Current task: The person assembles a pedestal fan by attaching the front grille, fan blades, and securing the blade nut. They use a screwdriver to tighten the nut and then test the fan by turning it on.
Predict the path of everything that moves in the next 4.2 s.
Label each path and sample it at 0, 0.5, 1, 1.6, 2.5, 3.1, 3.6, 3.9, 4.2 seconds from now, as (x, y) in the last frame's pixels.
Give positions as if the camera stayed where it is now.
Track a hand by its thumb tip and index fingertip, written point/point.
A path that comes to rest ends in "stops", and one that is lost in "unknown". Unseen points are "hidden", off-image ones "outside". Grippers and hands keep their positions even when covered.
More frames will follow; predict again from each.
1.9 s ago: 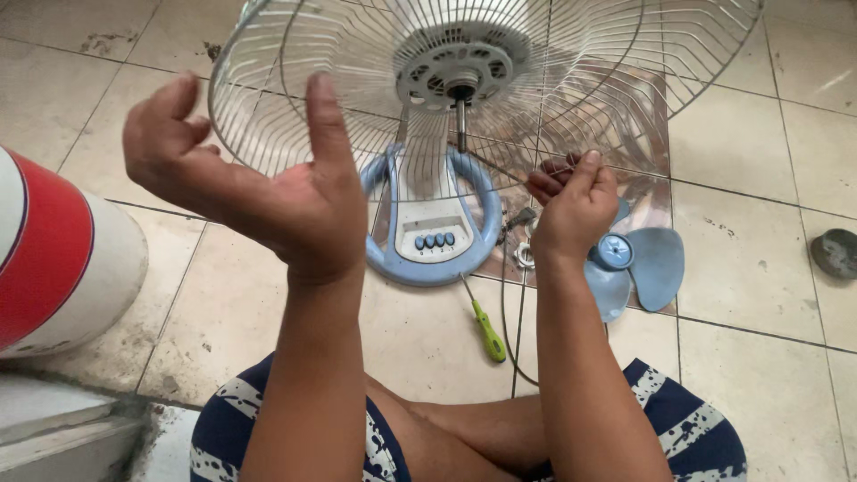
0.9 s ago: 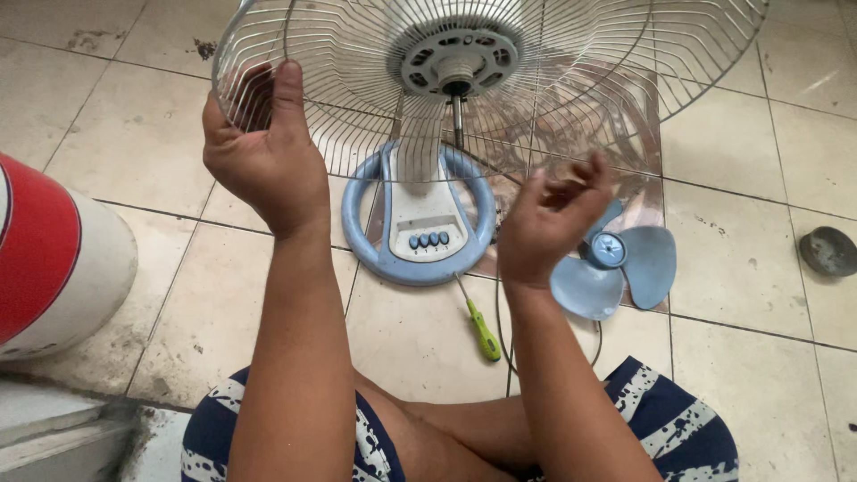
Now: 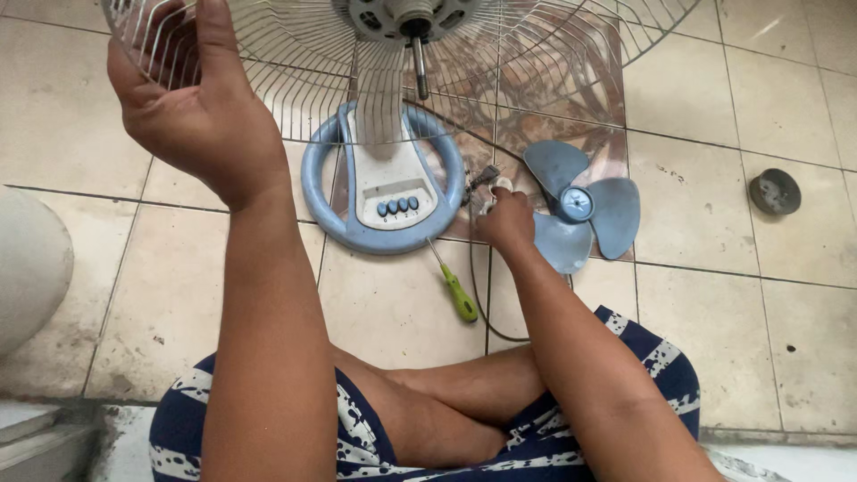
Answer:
white plastic lock nut: (485, 204) (490, 177) (413, 83) (402, 19) (405, 21) (407, 18) (411, 23) (403, 24) (403, 22)
round wire fan grille: (408, 11) outside stops
right hand: (485, 210)/(493, 187) (481, 185)/(501, 160) (383, 92)/(447, 66) (368, 30)/(434, 3) (376, 40)/(440, 4) (373, 50)/outside (370, 38)/(428, 30) (370, 45)/(445, 8) (374, 48)/(435, 7)

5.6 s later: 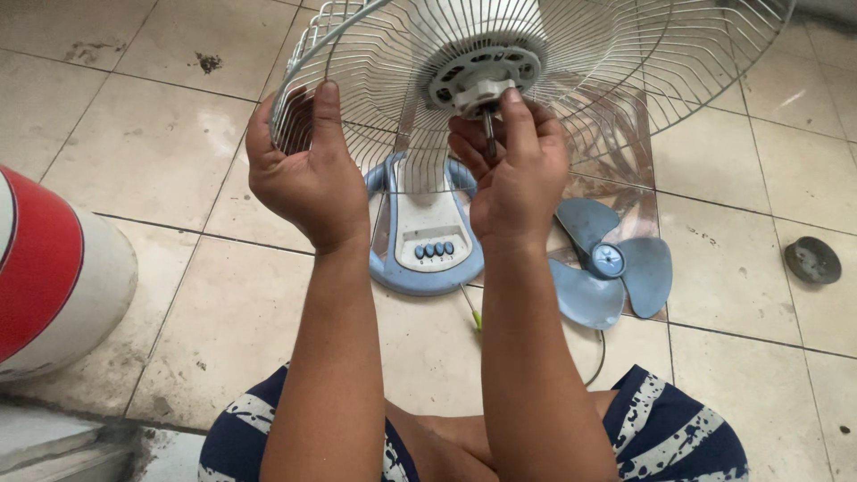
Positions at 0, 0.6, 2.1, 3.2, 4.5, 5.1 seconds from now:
right hand: (517, 96)/(511, 99) (525, 97)/(492, 99) (493, 166)/(521, 88) (457, 82)/(511, 87) (509, 96)/(510, 103) (687, 108)/(698, 80)

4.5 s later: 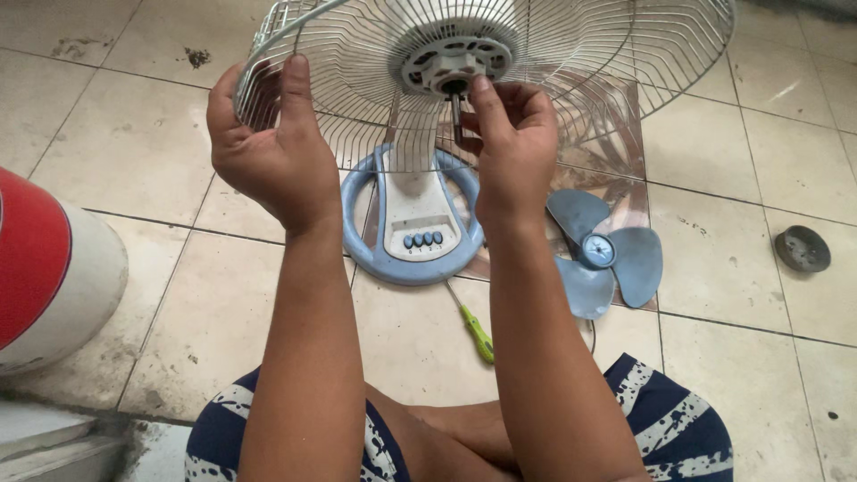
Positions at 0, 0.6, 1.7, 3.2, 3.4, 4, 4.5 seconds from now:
white plastic lock nut: (455, 75) (459, 72) (450, 67) (450, 70) (453, 71) (455, 67) (478, 74)
round wire fan grille: (463, 56) (463, 54) (459, 49) (464, 49) (465, 48) (465, 45) (481, 52)
left hand: (294, 62)/(264, 63) (293, 61)/(269, 69) (286, 56)/(262, 63) (294, 57)/(267, 62) (297, 57)/(268, 61) (306, 61)/(264, 59) (514, 20)/outside
right hand: (483, 78)/(486, 86) (664, 90)/(674, 62) (466, 47)/(464, 70) (464, 49)/(480, 63) (475, 53)/(479, 68) (480, 50)/(461, 65) (483, 58)/(472, 72)

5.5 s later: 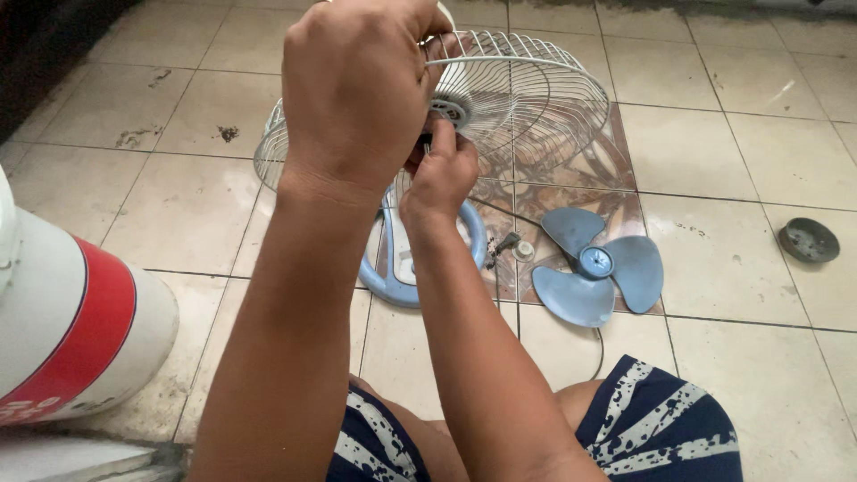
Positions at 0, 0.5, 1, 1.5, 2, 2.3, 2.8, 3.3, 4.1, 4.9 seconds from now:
white plastic lock nut: (434, 126) hidden hidden hidden (409, 115) stops
blue three-blade fan propeller: (596, 262) (596, 262) (588, 258) (591, 251) (673, 207) (578, 247) (491, 254) (422, 194) (424, 187) (426, 173)
round wire fan grille: (437, 110) (407, 131) (407, 131) (407, 131) (407, 131) (407, 131) (407, 131) (407, 131) (381, 84) (394, 88)
right hand: (438, 113)/(429, 119) (503, 233)/(504, 217) (580, 251)/(604, 229) (574, 266)/(604, 235) (633, 223)/(690, 192) (555, 274)/(575, 248) (464, 276)/(495, 248) (387, 213)/(459, 175) (394, 206)/(412, 199) (402, 187)/(456, 165)

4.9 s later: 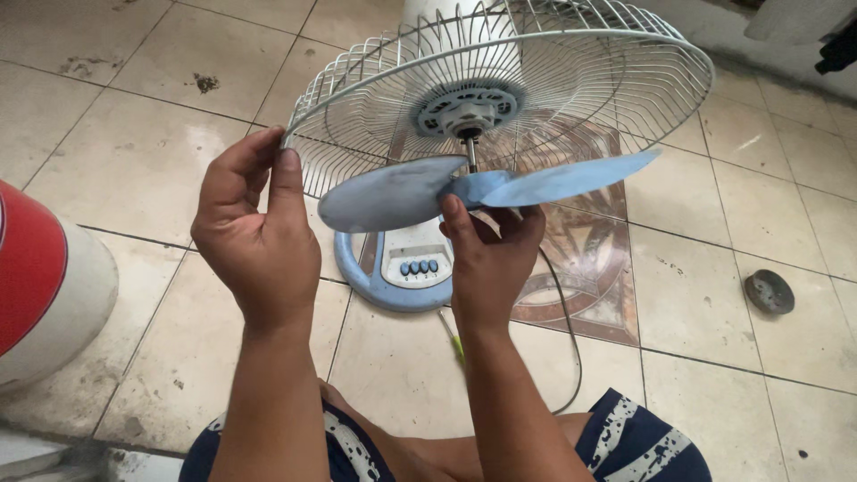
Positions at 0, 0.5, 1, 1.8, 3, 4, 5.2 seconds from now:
blue three-blade fan propeller: (478, 191) (481, 184) (484, 181) (478, 187) (535, 402) outside (517, 462)
round wire fan grille: (482, 99) (481, 93) (484, 94) (471, 100) (473, 217) hidden hidden
left hand: (288, 154)/(275, 137) (287, 147)/(276, 137) (286, 145)/(279, 142) (292, 151)/(281, 147) (463, 435)/(459, 408) outside outside/(498, 464)
right hand: (451, 202)/(505, 187) (491, 185)/(477, 188) (481, 183)/(483, 180) (475, 191)/(488, 183) unknown

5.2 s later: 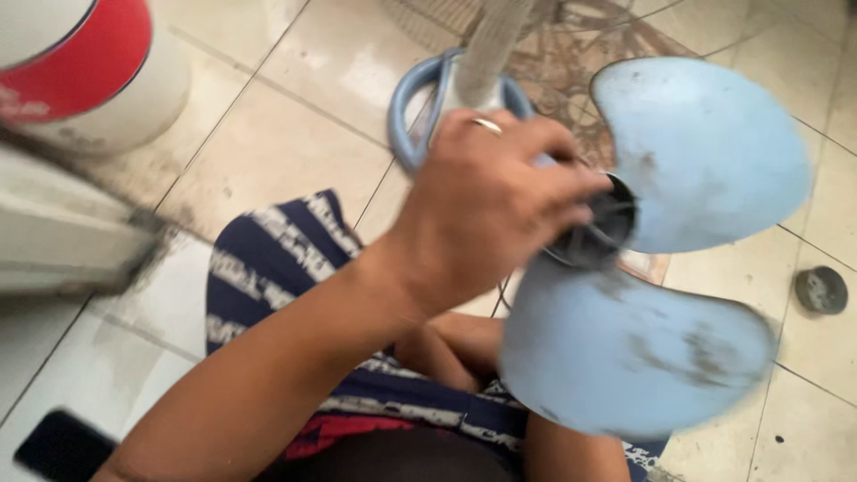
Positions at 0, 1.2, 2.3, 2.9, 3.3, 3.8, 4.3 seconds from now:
blue three-blade fan propeller: (589, 222) (567, 83) (567, 88) (569, 78) (582, 51) (586, 40) (597, 29)
left hand: (580, 209)/(591, 184) outside outside outside outside outside outside
right hand: (541, 240)/(543, 193) (566, 116)/(558, 89) (602, 114)/(573, 92) (622, 82)/(571, 76) (638, 50)/(583, 45) (648, 35)/(579, 27) (655, 22)/(598, 5)

